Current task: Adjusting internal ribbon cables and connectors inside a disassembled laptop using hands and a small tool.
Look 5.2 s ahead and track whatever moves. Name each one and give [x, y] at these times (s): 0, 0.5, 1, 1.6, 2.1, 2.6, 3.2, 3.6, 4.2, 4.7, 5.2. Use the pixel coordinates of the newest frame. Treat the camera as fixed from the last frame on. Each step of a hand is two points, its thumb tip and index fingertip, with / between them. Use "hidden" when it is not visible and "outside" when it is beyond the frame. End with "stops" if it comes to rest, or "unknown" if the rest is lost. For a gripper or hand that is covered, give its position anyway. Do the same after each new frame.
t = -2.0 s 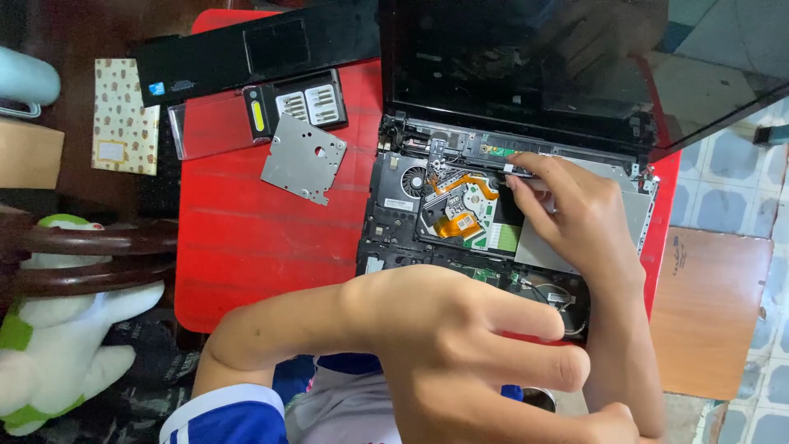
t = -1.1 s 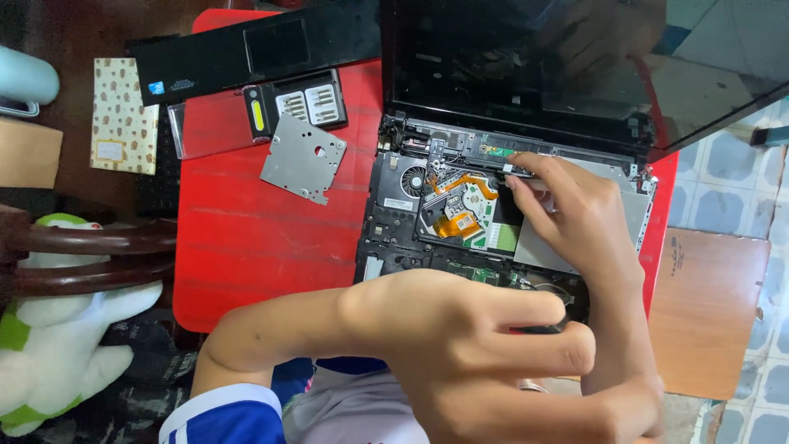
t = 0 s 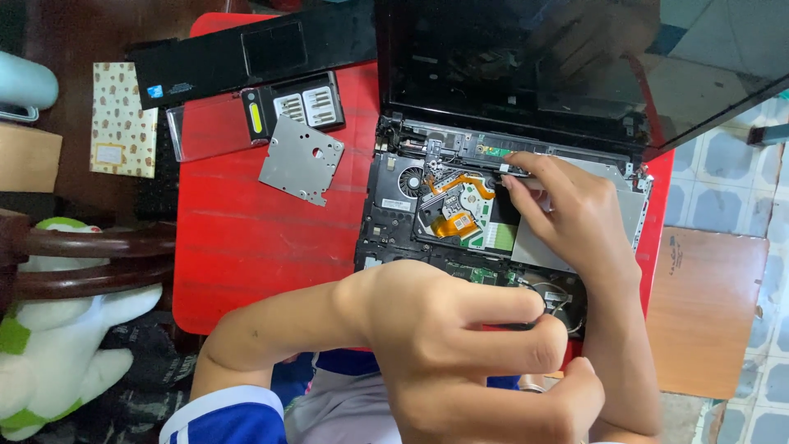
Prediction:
left hand: [547, 428]/[531, 393] [549, 434]/[561, 396] [575, 443]/[579, 365] [543, 427]/[568, 401] [572, 421]/[642, 381] [526, 421]/[515, 424] [537, 394]/[514, 405] [521, 397]/[494, 414] [514, 387]/[498, 406] outside/[560, 370] [546, 429]/[598, 354]

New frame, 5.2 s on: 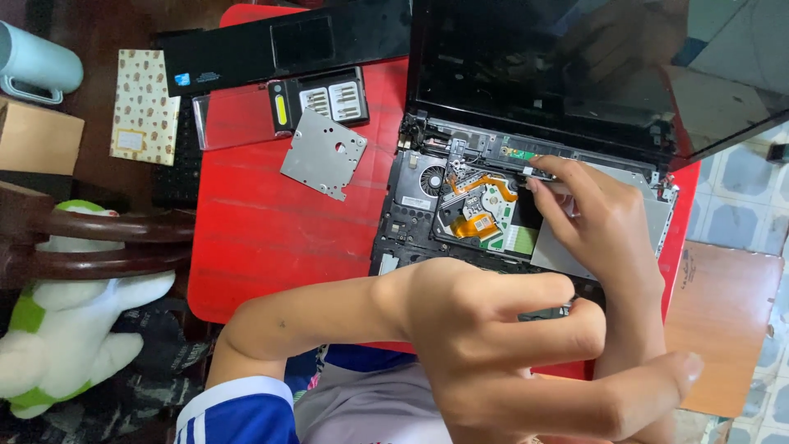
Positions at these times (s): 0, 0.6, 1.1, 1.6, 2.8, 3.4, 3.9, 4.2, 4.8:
left hand: [591, 428]/[638, 357] [627, 371]/[617, 370] [633, 432]/[611, 384] [586, 394]/[582, 364] outside outside [448, 395]/[474, 395] [437, 378]/[467, 378] [478, 350]/[490, 342]

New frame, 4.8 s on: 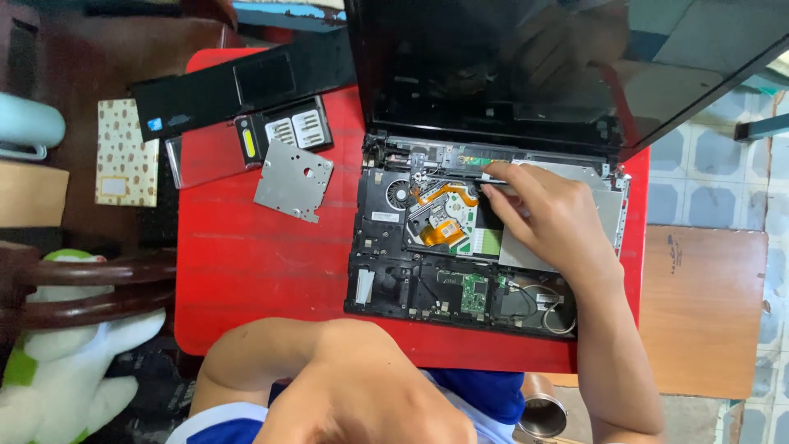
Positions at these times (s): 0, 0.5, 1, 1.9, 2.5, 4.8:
left hand: [368, 341]/[417, 339] [345, 315]/[391, 314] [165, 244]/[142, 248] [191, 208]/[180, 210] [199, 220]/[182, 208] unknown

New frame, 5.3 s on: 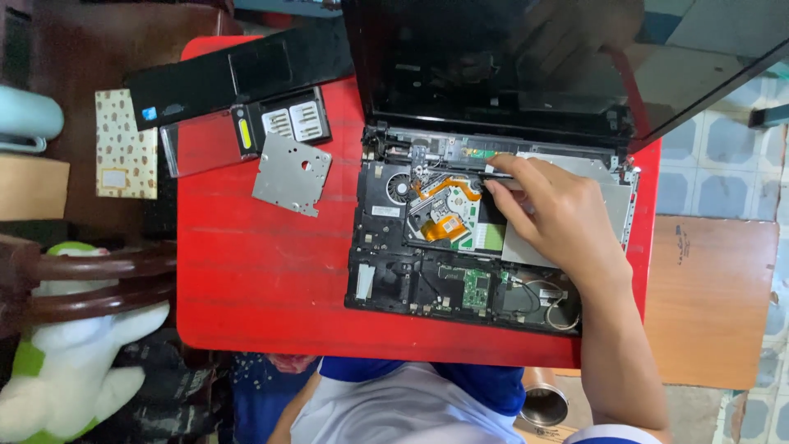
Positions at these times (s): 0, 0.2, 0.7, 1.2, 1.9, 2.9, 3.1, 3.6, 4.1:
right hand: [494, 183]/[495, 161] [492, 182]/[493, 161] [492, 183]/[492, 163] [488, 184]/[489, 162] [485, 182]/[484, 172] [496, 172]/[483, 156] [496, 176]/[482, 155] [494, 178]/[479, 156] [493, 180]/[474, 155]

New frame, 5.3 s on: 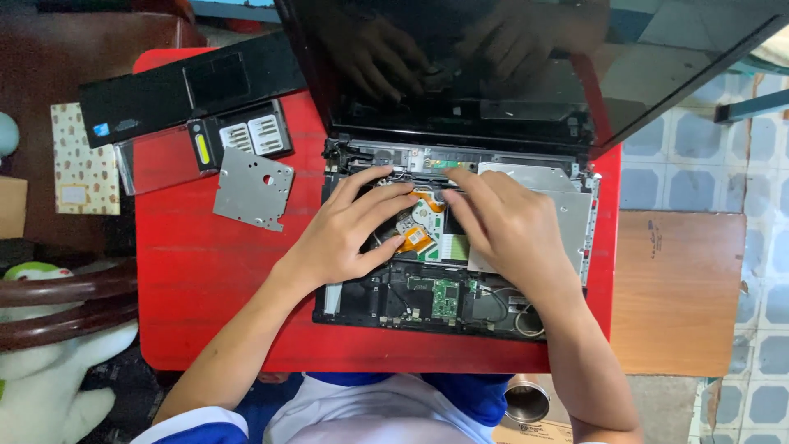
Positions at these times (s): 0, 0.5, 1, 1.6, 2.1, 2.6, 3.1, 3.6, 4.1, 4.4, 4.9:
left hand: [406, 234]/[416, 201] [408, 231]/[418, 200] [408, 233]/[417, 202] [426, 261]/[434, 229] [426, 257]/[433, 225] [423, 249]/[432, 216] [432, 257]/[424, 197] [416, 267]/[410, 190] [420, 264]/[388, 208] [418, 265]/[387, 217] [416, 264]/[387, 220]
right hand: [451, 194]/[443, 174] [456, 186]/[445, 179] [455, 191]/[437, 171] [454, 190]/[438, 168] [459, 195]/[440, 178] [455, 193]/[441, 179] [453, 194]/[443, 178] [509, 189]/[474, 169] [450, 244]/[431, 221] [451, 254]/[431, 227] [447, 250]/[429, 221]

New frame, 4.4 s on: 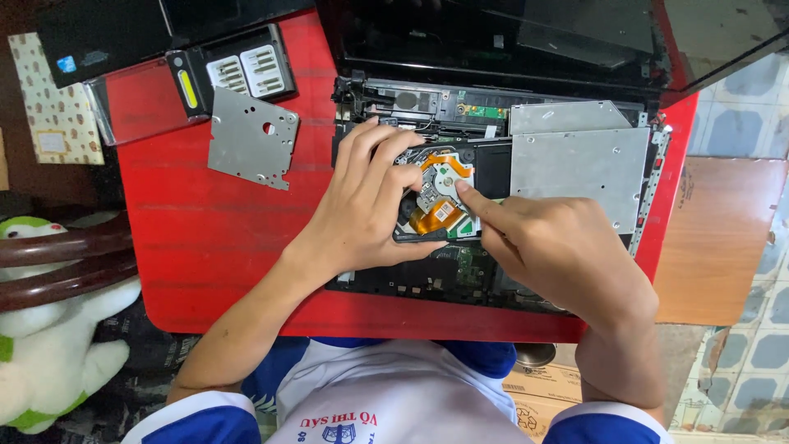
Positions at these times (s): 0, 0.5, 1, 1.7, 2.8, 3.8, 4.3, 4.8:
small white screwdriver: hidden hidden hidden [521, 183] [502, 196] [499, 201] [500, 204] [480, 191]
left hand: [452, 244]/[415, 184] [451, 244]/[415, 187] [449, 236]/[446, 169] stops
right hand: [488, 226]/[464, 193] [484, 222]/[463, 187] [493, 222]/[466, 188] [525, 186]/[507, 154] [494, 197]/[497, 196] [475, 197]/[487, 193] [475, 191]/[488, 193] [475, 189]/[482, 187]

